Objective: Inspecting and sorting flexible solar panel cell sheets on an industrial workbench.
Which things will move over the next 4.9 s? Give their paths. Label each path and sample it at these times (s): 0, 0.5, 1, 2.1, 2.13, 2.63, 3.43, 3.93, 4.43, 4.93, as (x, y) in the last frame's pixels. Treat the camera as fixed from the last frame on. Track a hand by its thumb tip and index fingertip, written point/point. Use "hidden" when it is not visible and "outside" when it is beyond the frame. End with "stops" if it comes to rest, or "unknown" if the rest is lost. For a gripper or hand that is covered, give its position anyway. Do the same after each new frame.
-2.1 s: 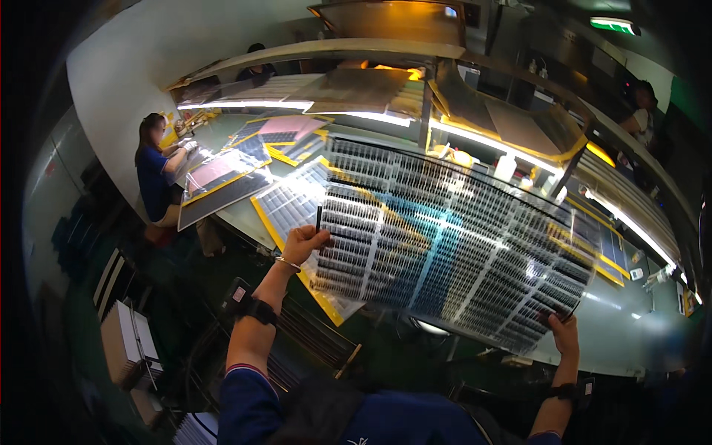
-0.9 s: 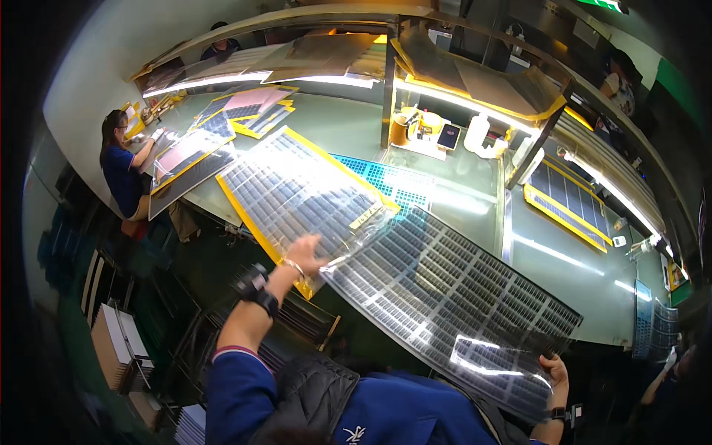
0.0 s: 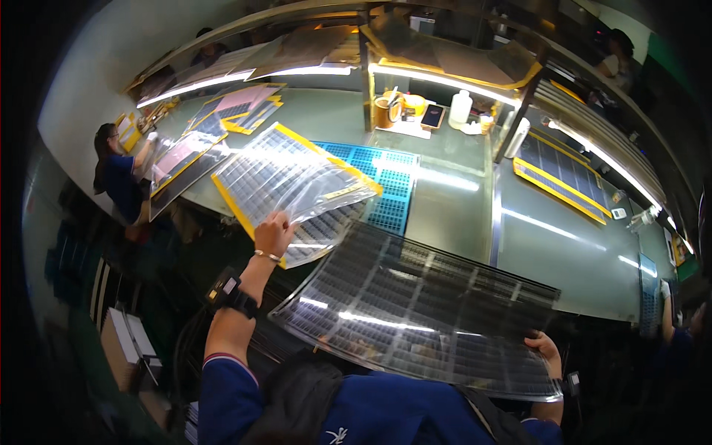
black patterned transparent film sheet: (421, 314) (418, 298) (401, 301) (405, 282) (405, 282) (389, 279) (380, 276) (312, 218) hidden hidden
clear plastic sleeve with yellow edges: (291, 191) (287, 199) (280, 200) (262, 194) (260, 193) (253, 200) (280, 201) (296, 203) (302, 201) (343, 196)
left hand: (288, 226)/(279, 228) (265, 279)/(264, 280) (273, 285)/(272, 286) (285, 271)/(285, 257) (284, 270)/(283, 256) (287, 238)/(288, 236) (327, 239)/(330, 237) (354, 237)/(358, 233) (368, 253)/(370, 243) (233, 211)/(233, 213)
right hand: (525, 337)/(522, 334) (502, 335)/(500, 325) (500, 342)/(498, 334) (496, 323)/(493, 316) (495, 321)/(492, 314) (482, 315)/(480, 303) (465, 303)/(461, 295) (393, 273)/(387, 284) (354, 268)/(345, 266) (384, 260)/(386, 250)

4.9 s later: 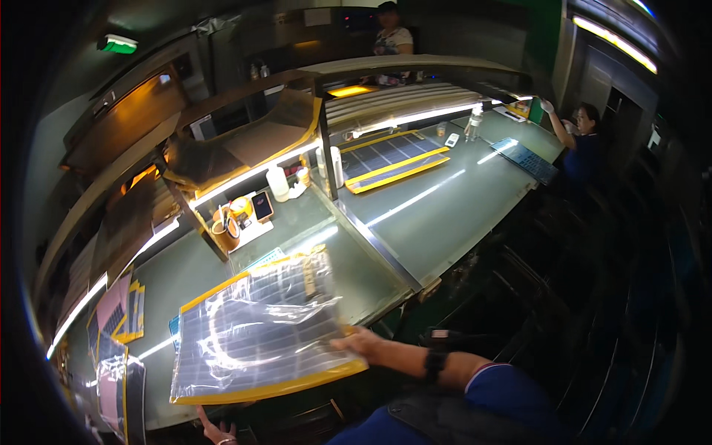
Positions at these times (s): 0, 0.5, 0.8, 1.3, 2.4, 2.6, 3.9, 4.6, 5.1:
clear plastic sleeve with yellow edges: (265, 328) (423, 231) (439, 209) (439, 203) (428, 159) (432, 155) (391, 149) (397, 143) (394, 144)
left hand: (197, 407)/(198, 407) (270, 295)/(282, 299) (334, 297)/(333, 293) (343, 295)/(342, 293) (379, 232)/(376, 229) (370, 233)/(365, 234) (372, 266)/(357, 247) unknown
right hand: (334, 341)/(326, 334) (509, 286)/(504, 279) (517, 247)/(504, 252) (482, 263)/(479, 264) (444, 202)/(443, 204) (450, 204)/(451, 204) (412, 166)/(416, 165) (403, 176)/(404, 178) (402, 179)/(403, 181)

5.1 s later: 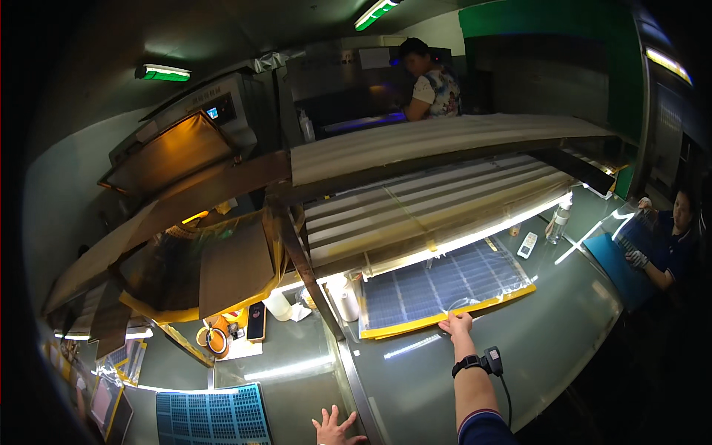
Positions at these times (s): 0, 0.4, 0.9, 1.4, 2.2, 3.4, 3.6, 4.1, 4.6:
clear plastic sleeve with yellow edges: (439, 285) (439, 286) (437, 308) stops
blue gridded panel: (214, 425) (214, 425) (214, 425) (214, 425) (214, 425) (224, 442) outside (220, 441) (220, 441)
right hand: (452, 313)/(454, 315) (454, 312)/(454, 314) (440, 355)/(453, 342) (429, 369)/(443, 343) (353, 407)/(362, 390) outside outside outside (395, 381)/(391, 383)

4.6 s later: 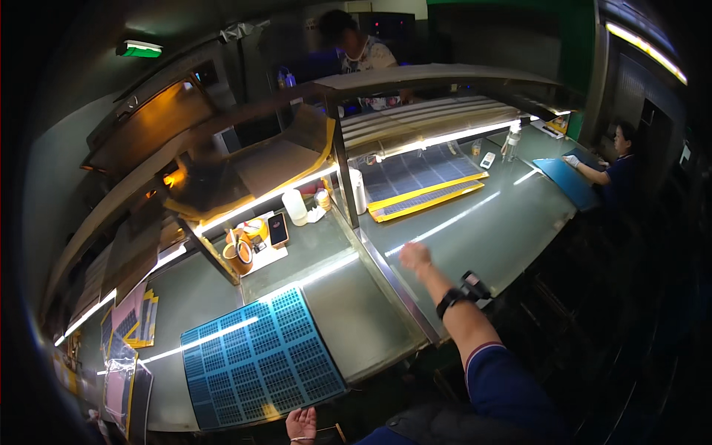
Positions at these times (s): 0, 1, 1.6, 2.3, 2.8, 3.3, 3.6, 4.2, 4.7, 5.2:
clear plastic sleeve with yellow edges: (421, 175) (414, 179) (425, 199) (458, 219) (337, 352) (220, 398) (164, 353) (182, 301) stops
left hand: (298, 410)/(300, 404) (296, 413)/(292, 414) (293, 410)/(289, 409) (357, 351)/(350, 343) (330, 372)/(326, 364) (222, 432)/(214, 427) (152, 405)/(153, 404) outside outside outside
right hand: (404, 248)/(401, 251) (426, 191)/(429, 196) (466, 212)/(461, 213) (488, 246)/(484, 243) (434, 388)/(419, 383) (334, 381)/(331, 368) (226, 347)/(226, 341) (211, 282)/(214, 274) (218, 295)/(225, 285) (224, 295)/(232, 280)

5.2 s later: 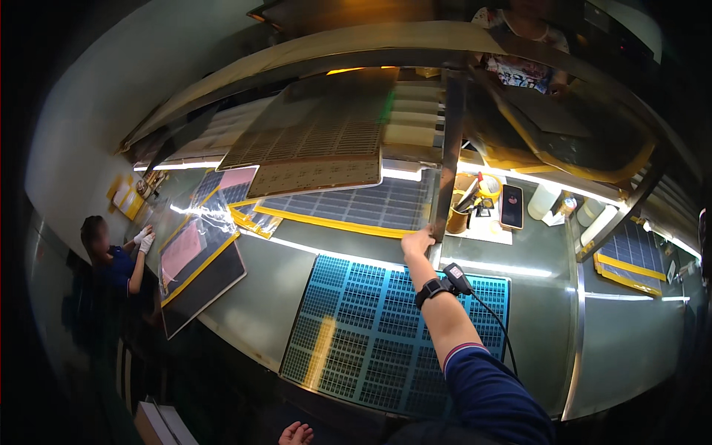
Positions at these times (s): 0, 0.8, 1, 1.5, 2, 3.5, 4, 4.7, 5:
blue gridded panel: (389, 334) (389, 334) (389, 334) (389, 334) (399, 348) (403, 360) (403, 362) (397, 357) (406, 355)
left hand: (301, 428)/(297, 422) (311, 425)/(309, 419) (343, 413)/(345, 409) (422, 404)/(427, 404) (412, 408)/(414, 411) (411, 431)/(409, 423) (411, 429)/(411, 419) (409, 417)/(407, 414) (411, 416)/(414, 413)
right hand: (410, 237)/(429, 225) (403, 259)/(409, 243) (437, 339)/(445, 319) (458, 420)/(459, 408) (448, 430)/(450, 417) (434, 430)/(434, 419) (436, 427)/(436, 420) (498, 337)/(531, 279) (521, 254)/(558, 203)

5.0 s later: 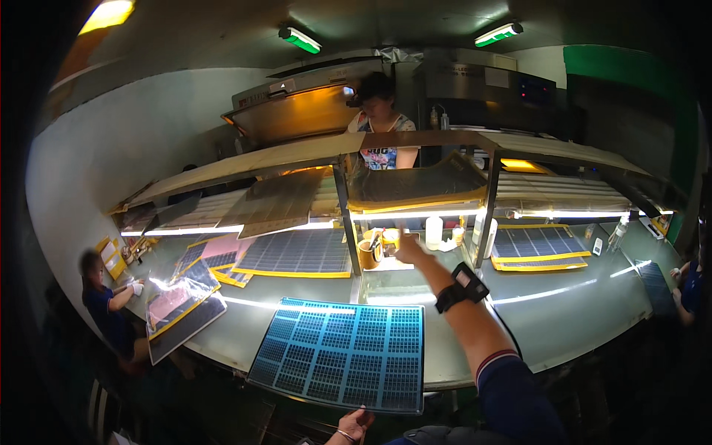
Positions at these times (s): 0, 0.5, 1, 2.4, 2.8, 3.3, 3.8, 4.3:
left hand: (361, 410)/(364, 408) (355, 413)/(360, 416) (354, 414)/(359, 417) (368, 290)/(345, 265) (375, 408)/(372, 416) (362, 414)/(364, 413) (368, 413)/(367, 410) (369, 419)/(368, 409)
right hand: (389, 253)/(404, 218) (465, 215)/(480, 191) (460, 219)/(477, 196) (438, 270)/(435, 245) (385, 419)/(379, 388) (384, 415)/(376, 396) (381, 415)/(377, 396) (378, 411)/(378, 396)

